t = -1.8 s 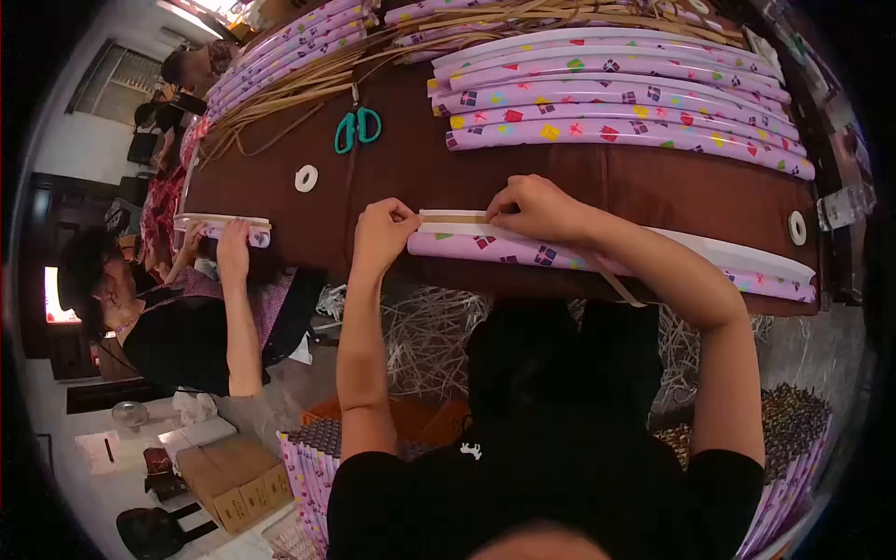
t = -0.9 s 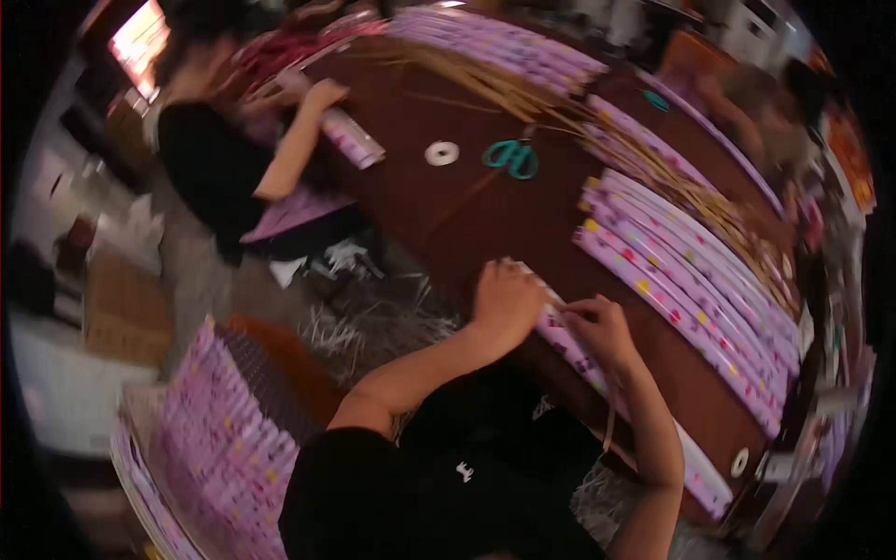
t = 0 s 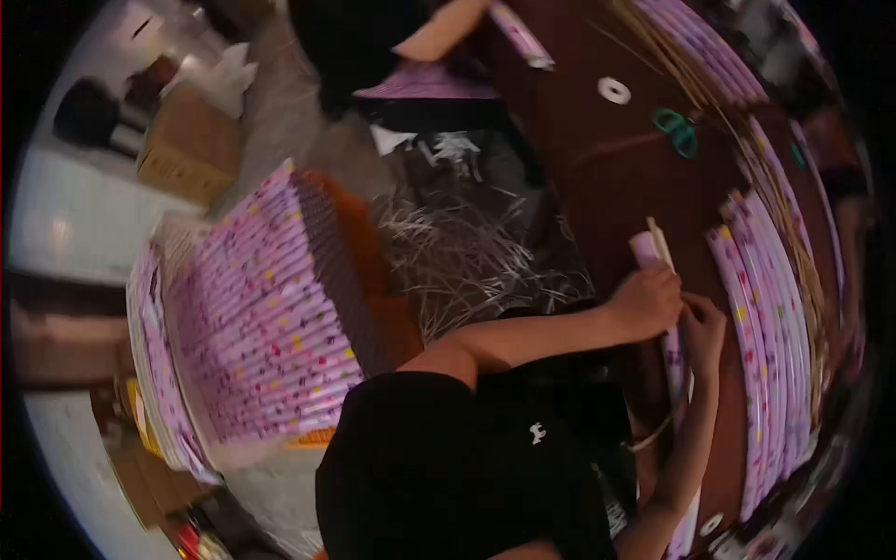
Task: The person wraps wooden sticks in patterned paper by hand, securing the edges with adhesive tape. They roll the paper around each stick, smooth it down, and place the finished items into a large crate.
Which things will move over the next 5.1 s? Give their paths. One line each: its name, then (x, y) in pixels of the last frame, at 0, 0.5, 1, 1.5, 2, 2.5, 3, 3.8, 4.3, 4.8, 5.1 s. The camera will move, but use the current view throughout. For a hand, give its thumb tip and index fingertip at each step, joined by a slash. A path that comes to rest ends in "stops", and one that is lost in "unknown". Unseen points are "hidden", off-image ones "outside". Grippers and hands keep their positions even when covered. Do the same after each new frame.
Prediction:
purple patterned paper roll: (676, 367) (680, 391) (680, 401) (683, 414) (681, 415) (682, 413) (683, 415) (679, 437) stops
thin brown strip: (687, 385) (688, 381) (692, 377) (697, 399) (697, 399) (697, 398) (697, 403) (695, 429) (696, 435) stops
left hand: (671, 311)/(667, 302) (675, 310)/(678, 294) (673, 309)/(678, 295) (673, 309)/(677, 296) (675, 320)/(680, 307) (678, 370)/(692, 354) (668, 401)/(702, 393) (666, 392)/(695, 391) stops
right hand: (683, 304)/(682, 296) (680, 310)/(693, 298) (689, 361)/(701, 350) (694, 405)/(714, 404) (689, 405)/(710, 401) (690, 403)/(712, 400) (691, 403)/(714, 404) (693, 503)/(688, 512) (692, 502)/(686, 511) (683, 531)/(680, 540) (683, 545)/(677, 550)

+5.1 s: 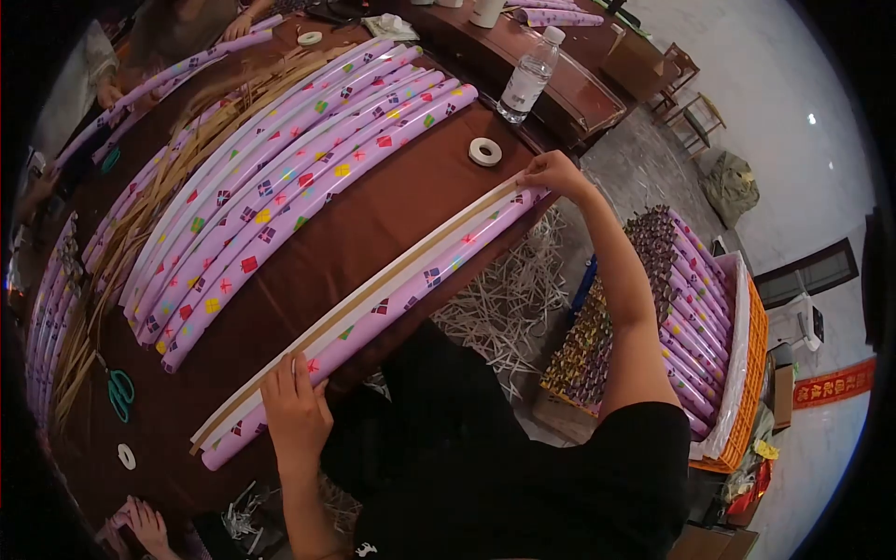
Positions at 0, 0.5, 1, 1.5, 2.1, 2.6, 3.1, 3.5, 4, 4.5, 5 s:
purple patterned paper roll: (371, 316) (367, 319) (357, 324) (343, 344) (343, 348) (331, 367) (349, 356) (375, 329) (394, 311) (385, 311) (381, 312)
thin brown strip: (360, 295) (357, 300) (344, 308) (325, 326) (328, 335) hidden hidden hidden hidden hidden hidden
left hand: (314, 385)/(299, 355) (314, 385)/(300, 356) (318, 388)/(304, 359) (322, 389)/(299, 361) (320, 388)/(303, 372) (326, 382)/(316, 354) (358, 353)/(349, 317) (347, 361)/(348, 316) (338, 363)/(348, 315) (337, 361)/(345, 313) (334, 356)/(340, 308)
right hand: (519, 180)/(527, 181) (520, 180)/(531, 167) (424, 219)/(418, 182) (389, 293)/(394, 276) (403, 305)/(382, 296) (399, 310)/(375, 312) (415, 312)/(382, 321) (412, 318)/(381, 314) (540, 198)/(551, 191) (543, 179)/(547, 185) (542, 181)/(547, 188)

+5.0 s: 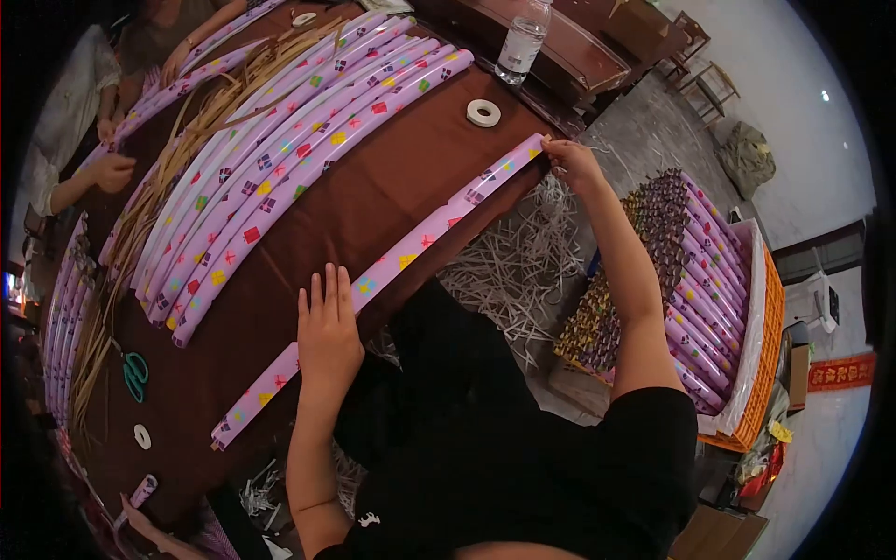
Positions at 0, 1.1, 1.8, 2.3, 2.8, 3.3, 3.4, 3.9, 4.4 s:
purple patterned paper roll: (381, 273) (372, 277) (381, 268) (369, 274) (369, 273) (376, 269) (368, 274) (348, 298) (332, 310)
left hand: (334, 318)/(338, 270) (352, 301)/(340, 266) (349, 298)/(338, 262) (344, 295)/(335, 262) (347, 298)/(334, 263) (345, 295)/(334, 260) (342, 296)/(330, 262) (402, 238)/(370, 212) (304, 329)/(263, 310)
right hand: (543, 140)/(548, 147) (501, 172)/(518, 143) (472, 231)/(469, 182) (470, 204)/(486, 144) (368, 355)/(349, 283) (541, 152)/(547, 125) (522, 147)/(532, 119) (428, 195)/(422, 176) (438, 189)/(420, 163)

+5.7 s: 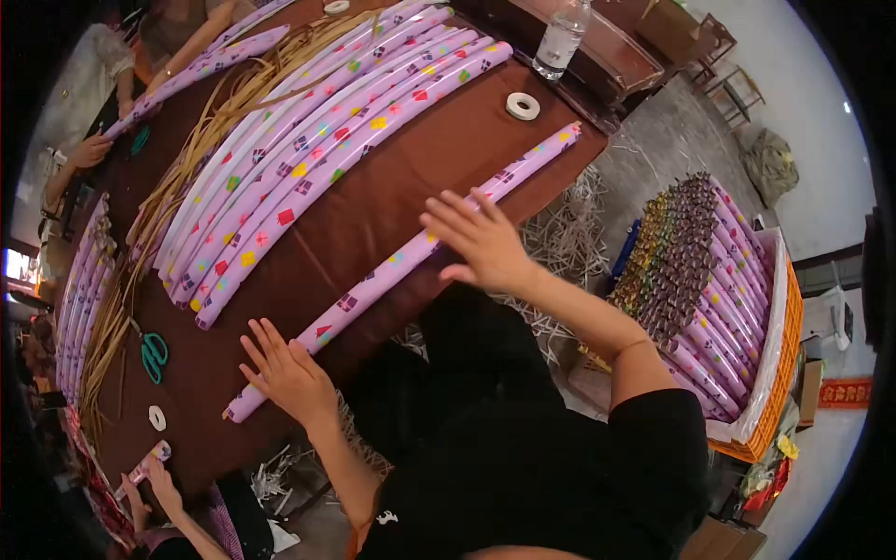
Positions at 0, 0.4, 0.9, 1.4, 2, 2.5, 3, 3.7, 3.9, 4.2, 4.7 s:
purple patterned paper roll: (399, 265) (434, 246) (515, 321) (702, 197) (724, 231) (724, 205) (737, 211) (750, 229) (745, 221) (743, 215) (740, 211)
left hand: (289, 343)/(262, 319) (299, 342)/(267, 321) (272, 333)/(251, 292) (500, 319)/(524, 287) (448, 306)/(451, 274) (416, 309)/(420, 270) unknown
right hand: (437, 277)/(426, 216) (551, 163)/(555, 118) (561, 305)/(561, 277) (596, 293)/(596, 289) (663, 181)/(647, 181) (661, 144)/(656, 155) (700, 157)/(691, 166) (727, 186)/(739, 197) (720, 195)/(726, 198) (699, 179)/(708, 173) (698, 184)/(709, 174)

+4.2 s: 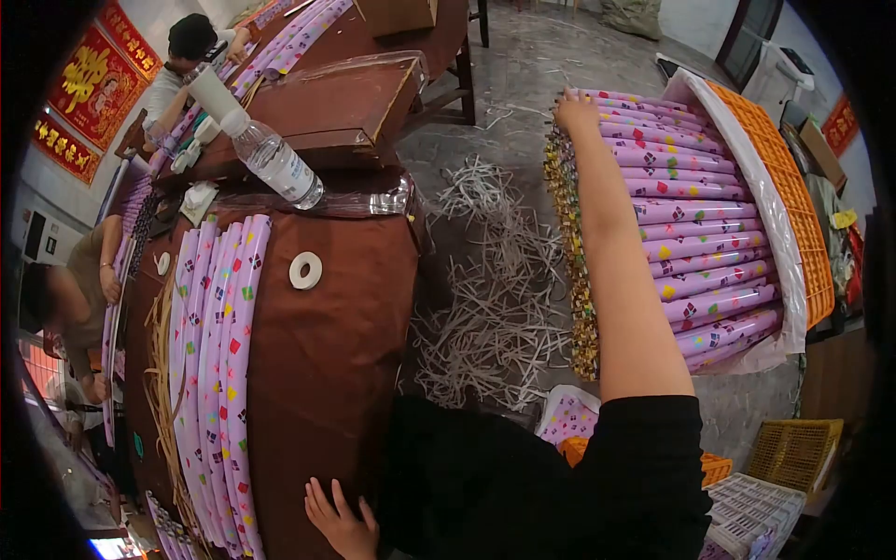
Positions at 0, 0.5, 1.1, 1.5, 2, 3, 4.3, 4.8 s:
purple patterned paper roll: (193, 381) (193, 381) (193, 381) (193, 381) (208, 398) (199, 412) (338, 484) (341, 476)
right hand: (555, 113)/(560, 95) (559, 120)/(560, 97) (259, 387)/(243, 385) (221, 393)/(201, 392) (214, 411)/(203, 415) (184, 428)/(166, 439) (343, 509)/(314, 480) (317, 481)/(305, 483)

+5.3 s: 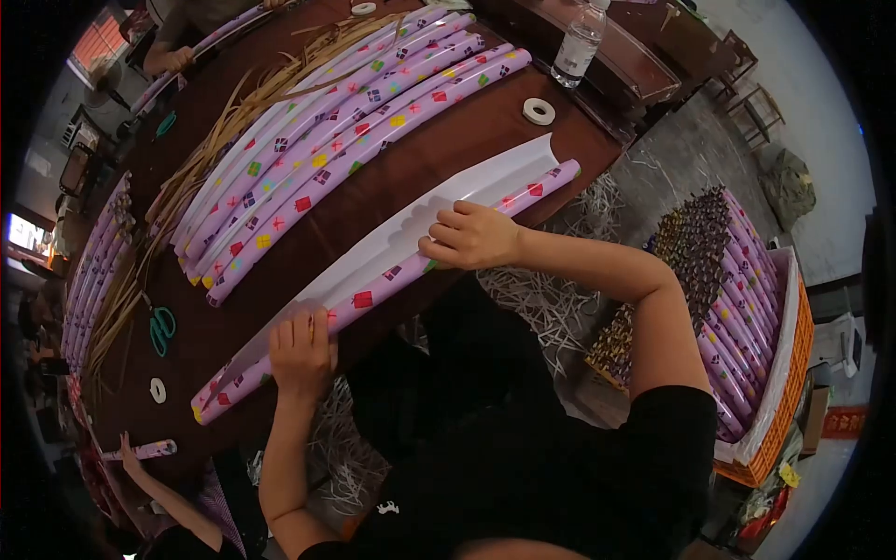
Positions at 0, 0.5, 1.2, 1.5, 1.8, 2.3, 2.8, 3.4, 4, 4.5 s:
purple patterned paper roll: (385, 280) (346, 302) (374, 267) (384, 254) (387, 252) (371, 268) (325, 305) (318, 309) (307, 325) (300, 328)
white tape roll: (538, 111) (538, 111) (538, 111) (538, 111) (538, 111) (532, 104) (245, 336) (252, 349) (236, 335) (240, 355)
left hand: (323, 333)/(316, 308) (353, 328)/(343, 301) (356, 307)/(340, 282) (355, 305)/(336, 279) (357, 299)/(336, 284) (368, 299)/(345, 281) (363, 305)/(345, 282) (366, 307)/(347, 291) (267, 363)/(247, 362) (255, 368)/(235, 367)
right hand: (439, 257)/(433, 244) (459, 251)/(436, 232) (448, 245)/(424, 221) (438, 242)/(420, 218) (441, 234)/(431, 207) (523, 103)/(542, 101) (246, 322)/(257, 328) (260, 342)/(265, 343) (243, 329)/(247, 329) (273, 352)/(250, 350)

